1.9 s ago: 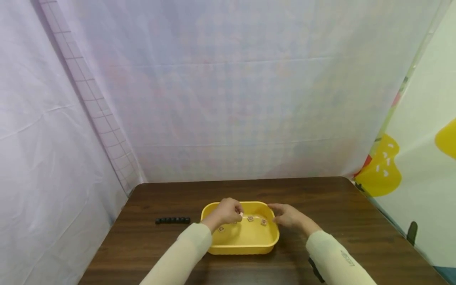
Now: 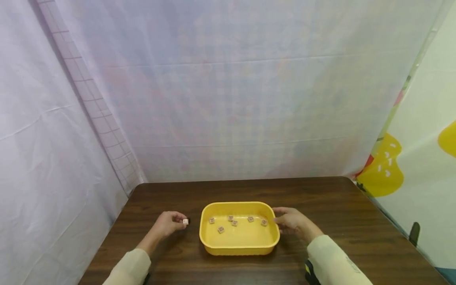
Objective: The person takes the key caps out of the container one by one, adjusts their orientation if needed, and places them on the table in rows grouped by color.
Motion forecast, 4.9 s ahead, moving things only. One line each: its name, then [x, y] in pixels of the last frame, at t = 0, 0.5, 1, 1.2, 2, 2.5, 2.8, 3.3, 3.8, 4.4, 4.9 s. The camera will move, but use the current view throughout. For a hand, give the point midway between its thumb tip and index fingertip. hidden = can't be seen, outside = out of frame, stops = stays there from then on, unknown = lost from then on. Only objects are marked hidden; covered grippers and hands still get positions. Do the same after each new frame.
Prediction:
pale pink keycap: [185, 222] [186, 230] stops
left hand: [194, 221] [194, 231] [194, 232] [192, 231] [233, 195] [256, 198] [264, 203] [267, 207] [270, 215] [268, 224] [268, 226]

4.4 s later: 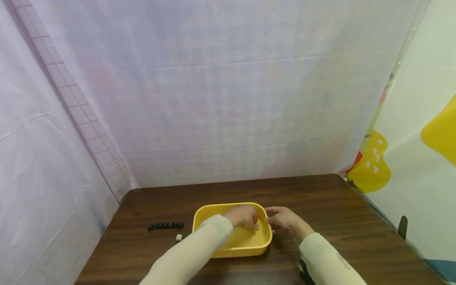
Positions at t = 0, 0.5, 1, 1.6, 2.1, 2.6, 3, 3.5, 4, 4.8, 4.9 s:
pale pink keycap: [256, 227] [256, 228] [253, 223] [238, 209] [215, 202] [192, 209] [173, 221] [170, 232] [172, 237] stops
left hand: [261, 224] [262, 226] [259, 221] [245, 210] [225, 202] [203, 207] [184, 218] [179, 230] [180, 236] stops

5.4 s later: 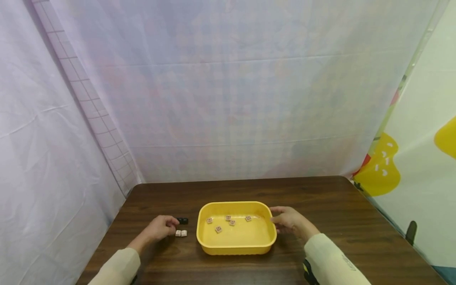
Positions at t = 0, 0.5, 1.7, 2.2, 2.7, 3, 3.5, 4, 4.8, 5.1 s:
pale pink keycap: [232, 222] [232, 222] [232, 222] [232, 222] [235, 226] [236, 225] [235, 222] [231, 217] [221, 208] [215, 206]
left hand: [185, 226] [199, 206] [242, 215] [238, 222] [240, 225] [241, 225] [242, 224] [238, 217] [229, 207] [223, 205]

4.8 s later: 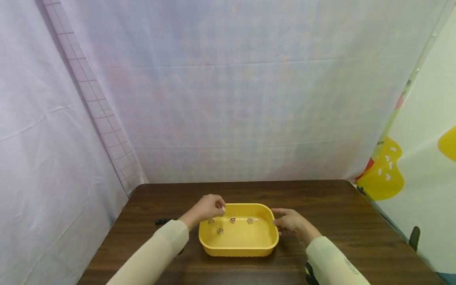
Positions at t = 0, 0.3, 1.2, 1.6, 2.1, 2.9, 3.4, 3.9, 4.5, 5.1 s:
pale pink keycap: [223, 209] [217, 207] [177, 218] [173, 226] [175, 233] stops
left hand: [231, 208] [225, 207] [187, 218] [182, 226] [182, 232] [181, 232] [182, 225] [195, 205] [226, 196] [245, 202]

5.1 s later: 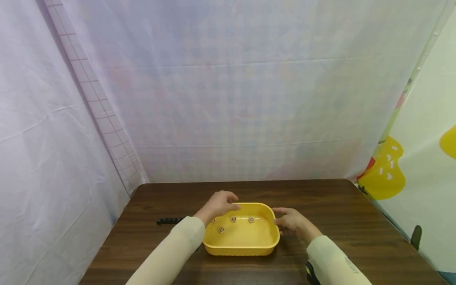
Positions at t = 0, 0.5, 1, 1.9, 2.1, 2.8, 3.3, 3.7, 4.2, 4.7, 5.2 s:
left hand: [246, 202] [257, 208] [260, 214] [259, 221] [258, 223] [263, 222] [261, 225] [256, 220] [258, 220] [257, 220] [254, 214]

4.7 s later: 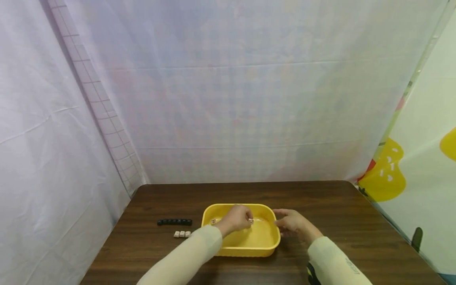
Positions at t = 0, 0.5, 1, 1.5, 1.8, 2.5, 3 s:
pale pink keycap: [251, 220] [247, 216] [237, 212] [227, 210] [215, 208] [180, 216] [170, 230]
left hand: [257, 221] [254, 215] [247, 211] [235, 207] [223, 205] [189, 214] [179, 228]

